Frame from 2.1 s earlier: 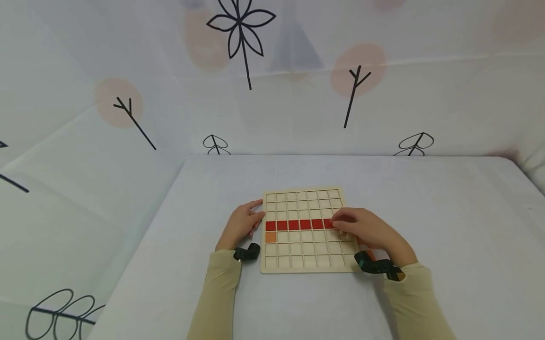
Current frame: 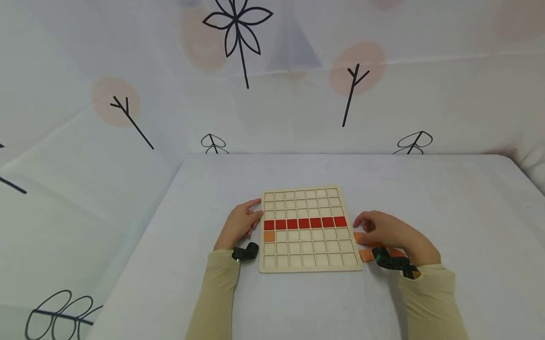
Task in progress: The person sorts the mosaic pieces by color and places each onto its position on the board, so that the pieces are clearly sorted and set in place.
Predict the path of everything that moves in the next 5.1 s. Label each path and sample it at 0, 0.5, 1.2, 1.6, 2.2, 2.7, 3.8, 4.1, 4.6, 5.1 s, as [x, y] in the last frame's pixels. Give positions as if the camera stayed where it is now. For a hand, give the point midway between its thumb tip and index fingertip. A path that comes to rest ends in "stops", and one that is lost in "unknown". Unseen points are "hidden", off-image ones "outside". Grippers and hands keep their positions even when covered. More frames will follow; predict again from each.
orange square mosaic tile: [360, 238] [360, 234] [365, 216] [362, 212] [352, 213] [346, 213] [334, 217] [330, 218] [321, 220] [315, 222]
right hand: [365, 236] [366, 236] [365, 222] [362, 216] [357, 212] [353, 213] [340, 217] [336, 217] [328, 220] [322, 223]

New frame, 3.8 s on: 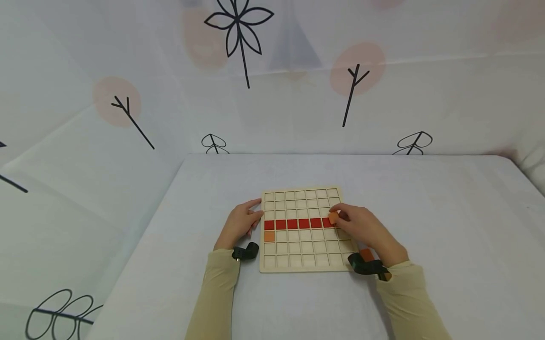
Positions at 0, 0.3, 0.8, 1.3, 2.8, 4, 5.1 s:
orange square mosaic tile: [334, 217] [330, 218] [321, 220] [315, 222] [287, 234] [282, 235] [281, 235]
right hand: [341, 217] [336, 217] [328, 220] [323, 223] [295, 235] [291, 237] [297, 231]

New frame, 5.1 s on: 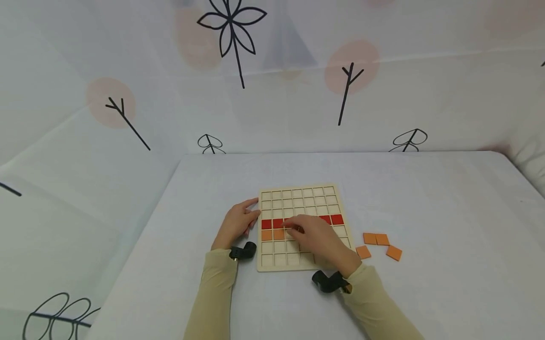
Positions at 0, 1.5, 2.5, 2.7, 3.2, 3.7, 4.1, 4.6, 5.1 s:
right hand: [293, 230] [340, 212] [363, 224] [368, 226] [379, 231] [379, 236] [379, 238] [378, 238] [375, 234]

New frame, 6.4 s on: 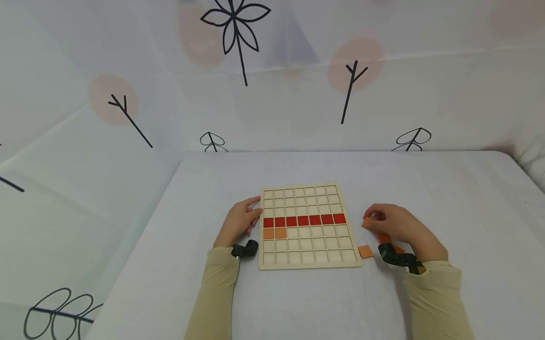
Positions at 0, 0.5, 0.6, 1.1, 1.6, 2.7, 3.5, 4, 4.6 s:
orange square mosaic tile: [368, 223] [369, 216] [368, 213] [360, 209] [348, 208] [322, 214] [307, 222] [300, 228] [297, 230]
right hand: [373, 223] [375, 216] [375, 214] [365, 208] [356, 209] [330, 214] [315, 223] [308, 230] [305, 233]

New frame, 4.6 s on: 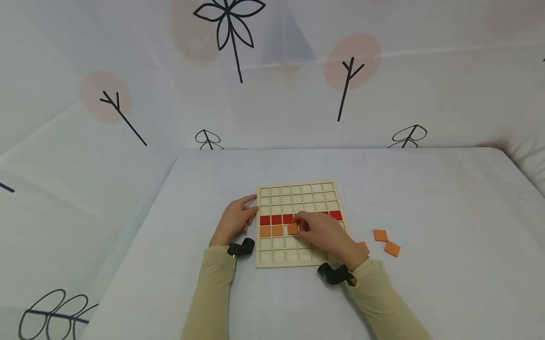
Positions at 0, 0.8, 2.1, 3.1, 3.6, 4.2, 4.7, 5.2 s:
right hand: [302, 231] [299, 233] [301, 231] [317, 229] [330, 225] [347, 221] [365, 223] [376, 226]

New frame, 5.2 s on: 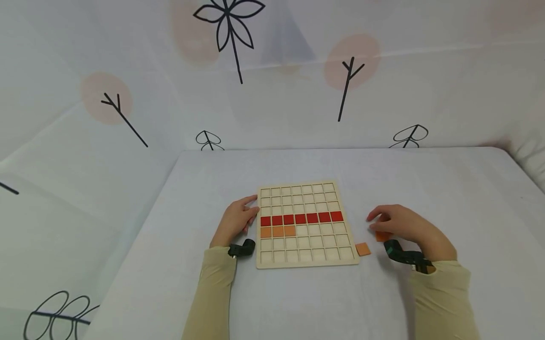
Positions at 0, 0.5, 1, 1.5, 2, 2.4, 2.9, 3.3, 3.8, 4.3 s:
orange square mosaic tile: [382, 236] [382, 236] [382, 236] [378, 227] [380, 219] [378, 218] [375, 213] [367, 215] [364, 215] [356, 219]
right hand: [377, 227] [389, 233] [388, 238] [384, 230] [384, 225] [382, 223] [380, 216] [376, 216] [373, 216] [363, 220]

